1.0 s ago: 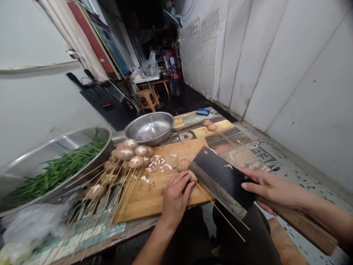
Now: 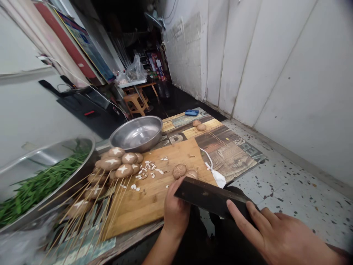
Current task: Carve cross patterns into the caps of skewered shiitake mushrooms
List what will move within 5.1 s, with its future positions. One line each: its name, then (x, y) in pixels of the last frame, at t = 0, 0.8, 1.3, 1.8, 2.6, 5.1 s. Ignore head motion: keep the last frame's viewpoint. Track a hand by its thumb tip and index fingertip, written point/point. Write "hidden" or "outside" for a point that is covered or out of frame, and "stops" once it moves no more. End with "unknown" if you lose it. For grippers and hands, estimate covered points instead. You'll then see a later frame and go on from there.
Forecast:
black cleaver with wooden handle: (222, 204) (220, 204) (228, 196) (236, 188) (234, 187) (224, 172)
left hand: (191, 190)/(189, 178) (192, 190)/(190, 177) (192, 187)/(193, 182) (191, 185)/(191, 179) (190, 184)/(190, 180) (182, 173)/(179, 165)
right hand: (259, 229)/(227, 204) (252, 228)/(225, 204) unknown

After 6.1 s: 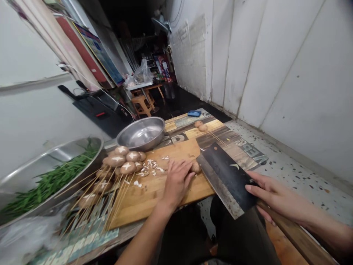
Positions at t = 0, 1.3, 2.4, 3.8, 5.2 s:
black cleaver with wooden handle: (235, 184) (229, 181) (215, 188) (232, 183) (240, 179)
left hand: (192, 173)/(194, 165) (196, 172)/(197, 166) (195, 175)/(198, 171) (195, 172)/(194, 166) (197, 163)/(197, 168)
right hand: (241, 186)/(240, 172) (235, 183)/(232, 171) (242, 213)/(216, 190) (242, 188)/(234, 169) (248, 178)/(237, 171)

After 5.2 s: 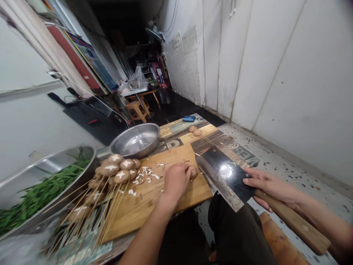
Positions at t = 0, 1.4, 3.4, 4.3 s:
black cleaver with wooden handle: (233, 181) (222, 196) (197, 205) (219, 193)
skewer with two shiitake mushrooms: (192, 172) (181, 180) (187, 175) (182, 178)
left hand: (191, 168)/(192, 173) (180, 184)/(179, 178) (181, 190)/(183, 185) (182, 183)/(180, 176)
right hand: (239, 180)/(230, 174) (225, 195)/(221, 180) (221, 231)/(194, 204) (224, 194)/(219, 179)

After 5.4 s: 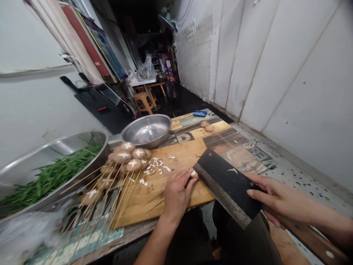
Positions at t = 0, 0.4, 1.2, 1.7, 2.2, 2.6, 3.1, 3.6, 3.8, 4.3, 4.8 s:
black cleaver with wooden handle: (237, 192) (236, 188) (243, 183) (250, 185) (248, 185) (252, 188) (263, 190) (245, 210) (242, 214) (244, 215) (235, 207)
skewer with two shiitake mushrooms: (195, 174) (195, 172) (199, 170) (199, 170) (199, 169) (204, 166) (205, 170) (194, 176) stops
left hand: (195, 178)/(194, 171) (195, 178)/(195, 171) (193, 170)/(197, 172) (187, 172)/(191, 172) (171, 168)/(175, 162) (209, 171)/(204, 161) (207, 186)/(226, 178) (192, 189)/(192, 173) (194, 185)/(193, 175) (194, 185)/(195, 176) (195, 185)/(196, 176)
right hand: (246, 191)/(236, 177) (242, 184)/(231, 175) (253, 183)/(248, 170) (260, 192)/(253, 174) (258, 191)/(251, 176) (263, 194)/(256, 179) (274, 200)/(269, 182) (255, 214)/(244, 198) (251, 219)/(239, 204) (255, 217)/(254, 199) (243, 207)/(242, 191)

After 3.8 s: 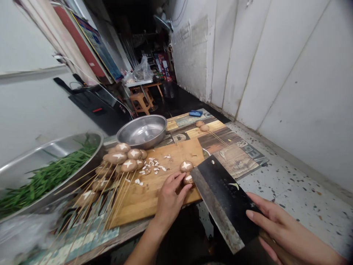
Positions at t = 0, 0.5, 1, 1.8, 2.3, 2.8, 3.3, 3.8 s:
black cleaver with wooden handle: (233, 209) (236, 210) (228, 203) (222, 205) (220, 207) (233, 195) (239, 196) (239, 196)
left hand: (189, 183)/(188, 174) (189, 183)/(189, 174) (189, 183)/(190, 175) (192, 186)/(192, 180) (191, 185)/(191, 179) (194, 184)/(192, 177) stops
right hand: (240, 212)/(232, 200) (245, 210)/(246, 195) (233, 202)/(235, 187) (262, 240)/(228, 210) (256, 238)/(226, 210) (260, 218)/(237, 189) (248, 195)/(238, 180) (245, 194)/(232, 179)

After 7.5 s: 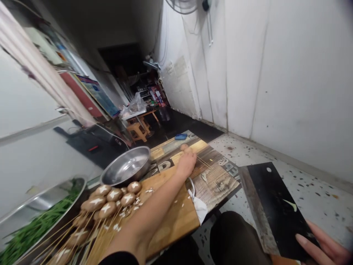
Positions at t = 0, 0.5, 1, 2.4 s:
skewer with two shiitake mushrooms: (186, 149) (191, 150) (160, 194) (149, 194)
left hand: (193, 159)/(194, 159) (191, 161)/(194, 160) (168, 232)/(179, 220) (169, 198)/(171, 192)

